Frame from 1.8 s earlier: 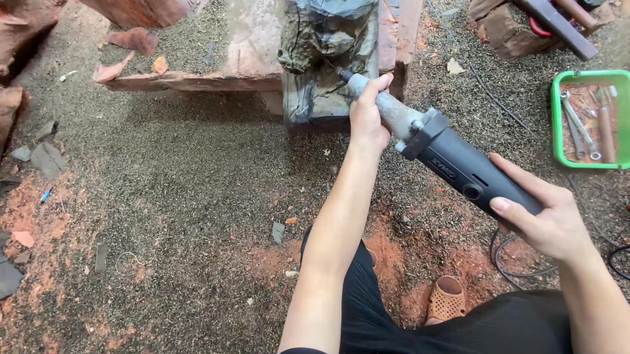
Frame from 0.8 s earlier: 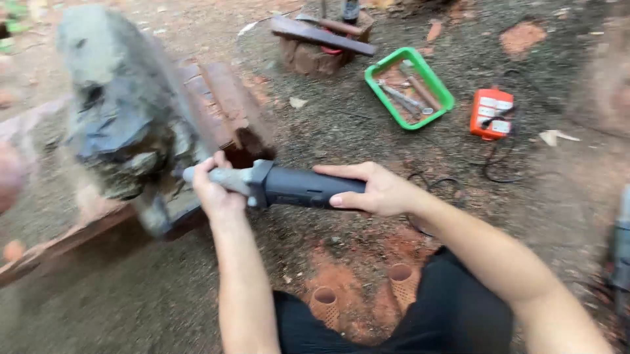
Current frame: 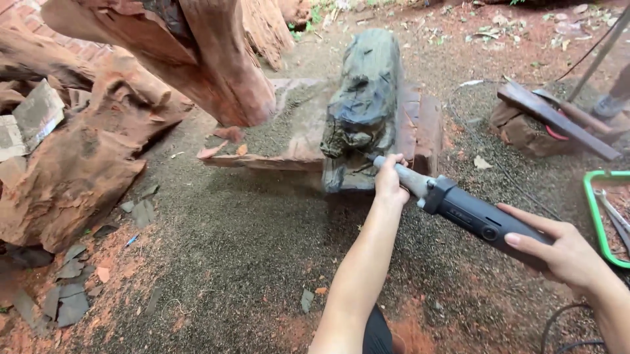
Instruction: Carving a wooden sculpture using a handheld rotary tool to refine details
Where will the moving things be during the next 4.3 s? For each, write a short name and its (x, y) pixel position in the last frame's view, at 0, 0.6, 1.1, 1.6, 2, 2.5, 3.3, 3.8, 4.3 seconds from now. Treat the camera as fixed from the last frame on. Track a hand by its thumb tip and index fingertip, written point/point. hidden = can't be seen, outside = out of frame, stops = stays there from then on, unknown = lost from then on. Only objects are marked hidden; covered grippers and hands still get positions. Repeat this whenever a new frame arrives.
black and silver rotary grinder: (451, 202) (451, 202) (451, 199) (453, 204) (450, 207) (455, 212) (455, 215) (462, 234) (495, 265)
left hand: (395, 156)/(400, 158) (398, 156)/(402, 158) (400, 152)/(404, 156) (401, 157)/(403, 156) (400, 159)/(403, 158) (405, 161)/(397, 150) (406, 164)/(399, 149) (434, 170)/(427, 149) (480, 185)/(482, 190)
right hand: (508, 242)/(502, 208) (509, 247)/(503, 211) (511, 245)/(505, 209) (511, 250)/(504, 216) (506, 257)/(500, 224) (503, 264)/(503, 222) (498, 267)/(498, 226) (498, 307)/(481, 249) outside/(490, 306)

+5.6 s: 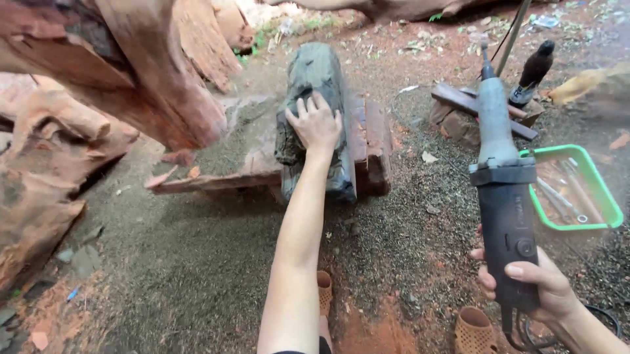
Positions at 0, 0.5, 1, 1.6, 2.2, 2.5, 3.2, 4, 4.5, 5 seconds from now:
black and silver rotary grinder: (504, 189) (513, 191) (469, 193) (390, 220) (377, 215) (378, 214) (357, 220) (372, 220) (376, 216) (380, 215)
left hand: (336, 112)/(313, 93) (322, 129)/(304, 112) (403, 208)/(390, 178) (341, 180)/(336, 179) (334, 173)/(335, 171) (336, 173)/(329, 151) (320, 174)/(324, 153) (332, 169)/(329, 149) (334, 165)/(329, 146) (334, 164)/(328, 146)
right hand: (513, 272)/(485, 231) (521, 273)/(496, 234) (478, 265)/(467, 236) (437, 275)/(417, 219) (412, 266)/(406, 221) (411, 266)/(405, 222) (391, 278)/(381, 216) (404, 280)/(396, 215) (411, 278)/(400, 211) (419, 276)/(405, 208)

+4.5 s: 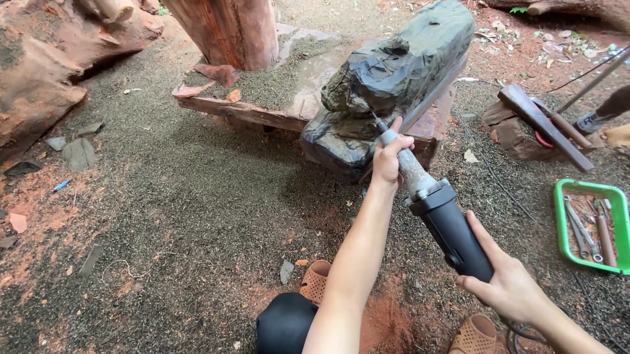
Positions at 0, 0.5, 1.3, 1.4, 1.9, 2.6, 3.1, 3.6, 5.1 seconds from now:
black and silver rotary grinder: (438, 208) (443, 209) (371, 204) (370, 205) (370, 212) (377, 219) (378, 221) (380, 217) (378, 197)
left hand: (407, 140)/(400, 118) (410, 140)/(399, 118) (376, 133)/(383, 126) (376, 136)/(383, 125) (379, 142)/(381, 126) (389, 151)/(389, 133) (388, 156)/(390, 137) (385, 152)/(390, 134) (379, 124)/(382, 127)
right hand: (464, 283)/(468, 211) (473, 283)/(474, 210) (360, 262)/(369, 236) (359, 262)/(368, 241) (358, 266)/(368, 241) (363, 272)/(373, 249) (366, 273)/(375, 246) (369, 270)/(379, 242) (380, 259)/(377, 240)

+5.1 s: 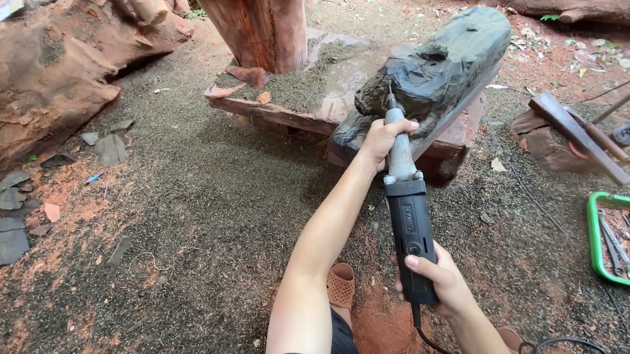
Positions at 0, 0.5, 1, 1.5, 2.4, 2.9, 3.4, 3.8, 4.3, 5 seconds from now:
black and silver rotary grinder: (407, 198) (408, 205) (416, 216) (414, 219) (419, 227) (421, 227) (421, 230) (421, 231) (436, 226) (430, 224)
left hand: (411, 125)/(413, 128) (411, 135)/(416, 123) (420, 145)/(422, 134) (418, 146)/(419, 130) (422, 156)/(415, 145) (413, 160)/(413, 140) (419, 160)/(414, 141) (422, 160)/(414, 142) (426, 157)/(417, 134) (422, 156)/(415, 135)
right hand: (409, 260)/(403, 241) (409, 265)/(406, 248) (417, 277)/(413, 257) (417, 278)/(411, 259) (420, 286)/(415, 259) (429, 283)/(421, 255) (425, 286)/(421, 261) (420, 285)/(416, 255) (440, 281)/(440, 256) (431, 279)/(433, 258)

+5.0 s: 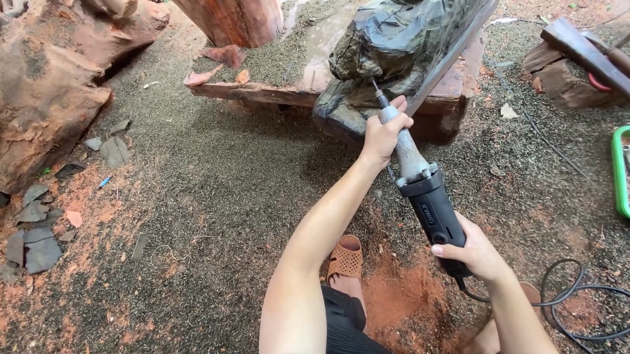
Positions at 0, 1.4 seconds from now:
black and silver rotary grinder: (426, 193) (466, 158)
left hand: (409, 121)/(402, 98) (425, 107)/(415, 76)
right hand: (431, 249)/(433, 226) (481, 198)/(487, 167)

